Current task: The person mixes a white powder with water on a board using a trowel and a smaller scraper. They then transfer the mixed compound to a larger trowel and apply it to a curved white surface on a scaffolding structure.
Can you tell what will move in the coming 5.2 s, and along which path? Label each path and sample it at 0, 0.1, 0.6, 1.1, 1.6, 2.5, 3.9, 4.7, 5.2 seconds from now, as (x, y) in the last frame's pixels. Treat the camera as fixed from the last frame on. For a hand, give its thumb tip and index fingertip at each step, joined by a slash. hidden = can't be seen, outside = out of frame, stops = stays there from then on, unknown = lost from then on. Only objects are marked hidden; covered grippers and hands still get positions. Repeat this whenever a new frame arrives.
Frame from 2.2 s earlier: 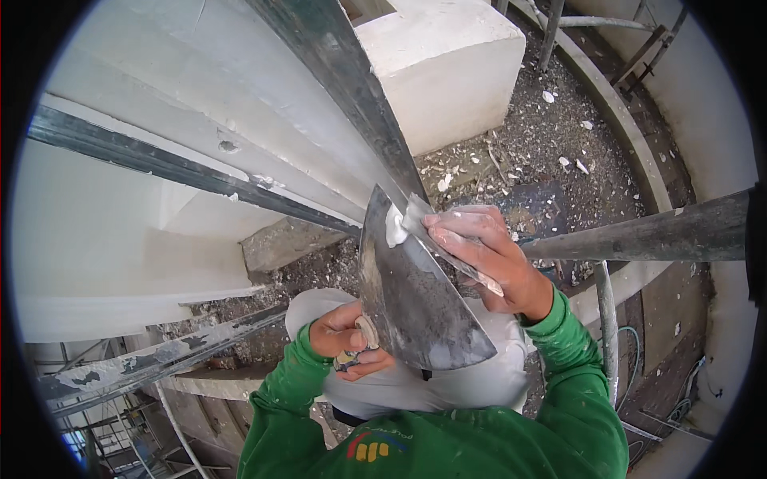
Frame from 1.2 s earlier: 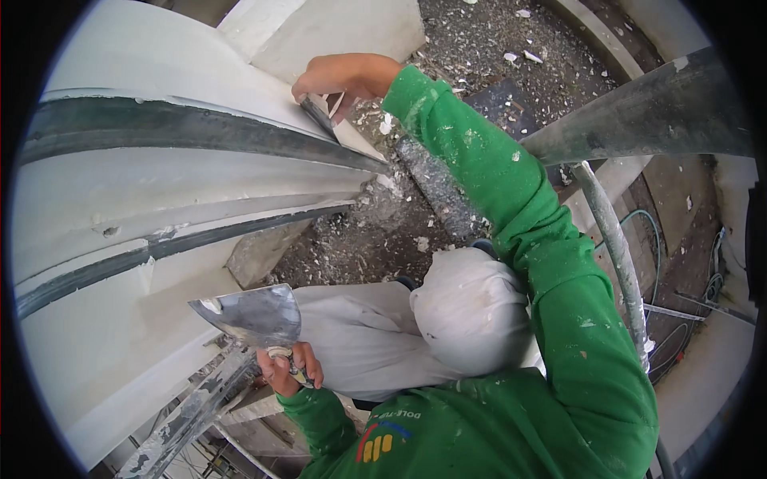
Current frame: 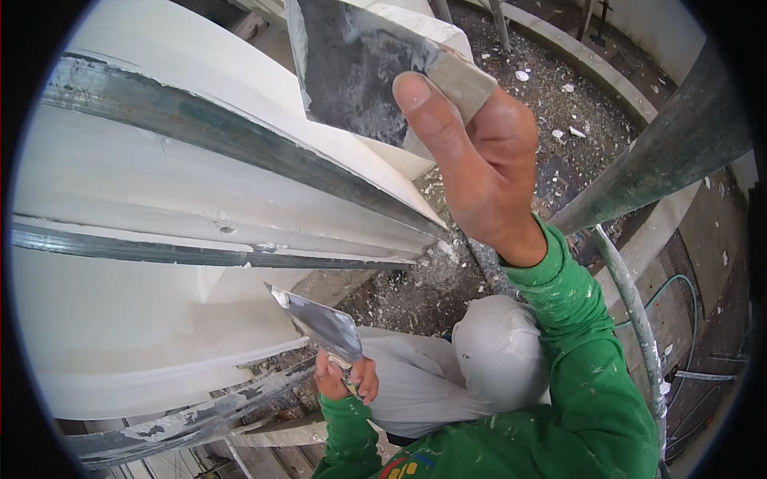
wide putty knife with handle: (325, 326) (343, 313) (327, 307) (334, 315) (340, 315) (342, 330) (338, 320) (338, 315) (337, 328)
small rectangular metal scraper: (378, 74) (415, 236) (281, 16) (181, 39) (285, 103) (410, 195) (358, 46) (326, 130) (401, 185)
left hand: (328, 365)/(340, 348) (335, 357)/(347, 352) (323, 355)/(333, 336) (332, 358)/(329, 364) (338, 358)/(341, 350) (340, 369)/(344, 338) (339, 358)/(347, 330) (339, 353)/(336, 347) (338, 363)/(349, 331)
right hand: (406, 101)/(371, 68) (436, 239)/(396, 216) (329, 26)/(292, 4) (214, 46)/(179, 33) (317, 119)/(283, 109) (426, 203)/(412, 195) (394, 75)/(377, 64) (354, 128)/(328, 127) (414, 190)/(400, 183)

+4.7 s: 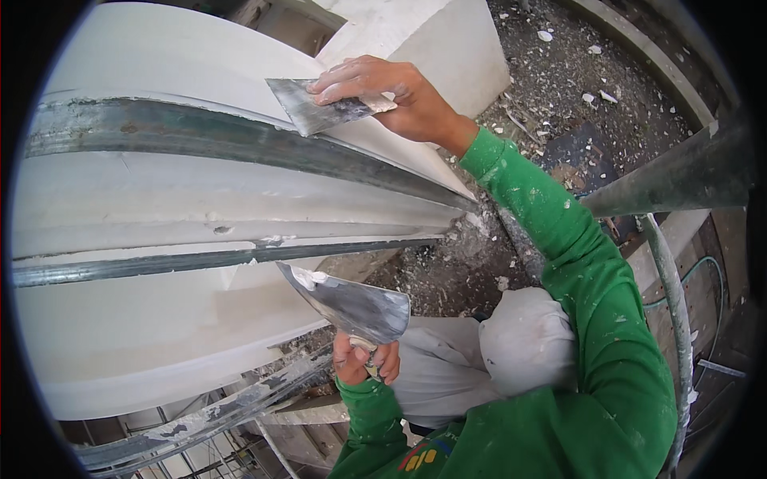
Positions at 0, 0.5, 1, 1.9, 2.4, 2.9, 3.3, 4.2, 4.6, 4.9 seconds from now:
wide putty knife with handle: (355, 308) (354, 322) (352, 328) (375, 234) (458, 271) (452, 289) (454, 259) (432, 271) (428, 278) (425, 236)
small rectangular metal scraper: (324, 105) (421, 159) (454, 181) (571, 202) (469, 244) (540, 175) (577, 110) (578, 215) (508, 206) (461, 229)
left hand: (356, 348)/(353, 343) (355, 360)/(366, 326) (359, 365)/(368, 350) (398, 317)/(405, 307) (441, 326)/(416, 328) (424, 352)/(441, 339) (418, 316)/(427, 317) (427, 300)/(431, 276) (405, 347)/(411, 356) (448, 321)/(437, 305)
right hand: (357, 99)/(323, 102) (436, 162)/(419, 157) (461, 188)/(452, 177) (558, 209)/(544, 178) (478, 238)/(500, 187) (510, 111)/(477, 160) (623, 142)/(604, 131) (634, 208)/(596, 175) (528, 239)/(497, 205) (481, 266)/(448, 271)

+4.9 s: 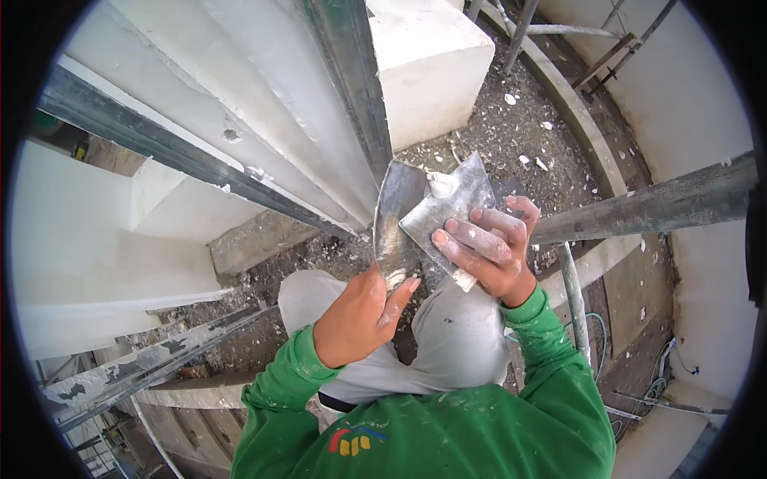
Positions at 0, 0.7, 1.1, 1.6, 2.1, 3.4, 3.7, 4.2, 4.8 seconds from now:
wide putty knife with handle: (398, 216) (344, 217) (399, 255) (365, 252) (342, 293) (210, 330) (212, 324) (209, 324) (336, 267)
small rectangular metal scraper: (449, 213) (465, 240) (481, 231) (492, 186) (497, 240) (391, 177) (398, 200) (403, 166) (458, 202)
left hand: (403, 293)/(391, 278) (374, 298)/(357, 261) (387, 307)/(377, 274) (360, 317)/(369, 288) (327, 291)/(334, 276) (274, 337)/(259, 325) (275, 333)/(259, 318) (273, 334)/(257, 318) (323, 311)/(337, 292)
right hand: (451, 247)/(437, 240) (456, 272)/(449, 278) (483, 265)/(507, 245) (498, 171)/(495, 166) (520, 222)/(495, 210) (394, 189)/(391, 171) (408, 225)/(406, 205) (411, 176)/(409, 167) (463, 236)/(462, 213)

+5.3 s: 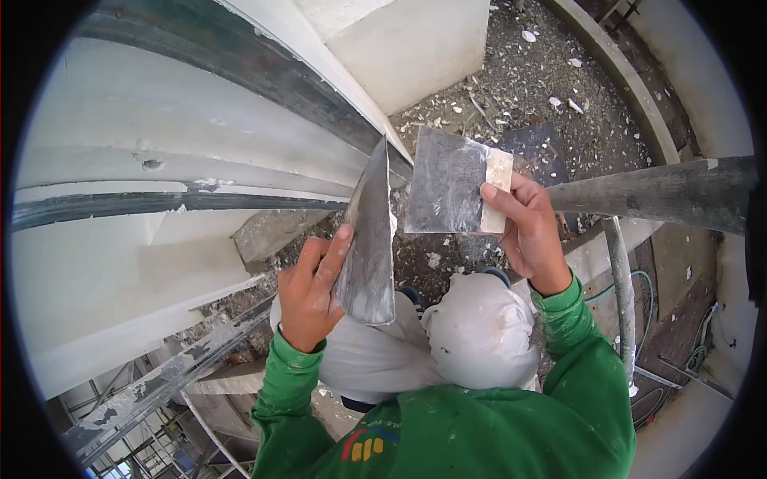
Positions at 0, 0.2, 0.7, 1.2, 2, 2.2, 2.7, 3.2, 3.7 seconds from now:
wide putty knife with handle: (369, 245) (366, 260) (280, 337) (279, 331) (279, 331) (283, 308) (322, 293) (381, 243) (274, 292)
small rectangular metal scraper: (458, 186) (448, 253) (416, 132) (388, 130) (383, 124) (353, 94) (380, 242) (456, 243) (413, 134)
left hand: (344, 274)/(353, 233) (321, 279)/(343, 246) (270, 311)/(269, 308) (267, 302)/(267, 303) (268, 302)/(262, 296) (274, 294)/(268, 286) (293, 325)/(328, 309) (331, 264)/(351, 230) (274, 280)/(265, 277)
right hand: (483, 195)/(468, 180) (479, 238)/(456, 218) (419, 126)/(420, 135) (380, 111)/(383, 116) (372, 98)/(378, 103) (334, 61)/(343, 69) (422, 245)/(391, 226) (477, 225)/(451, 213) (416, 128)/(418, 128)

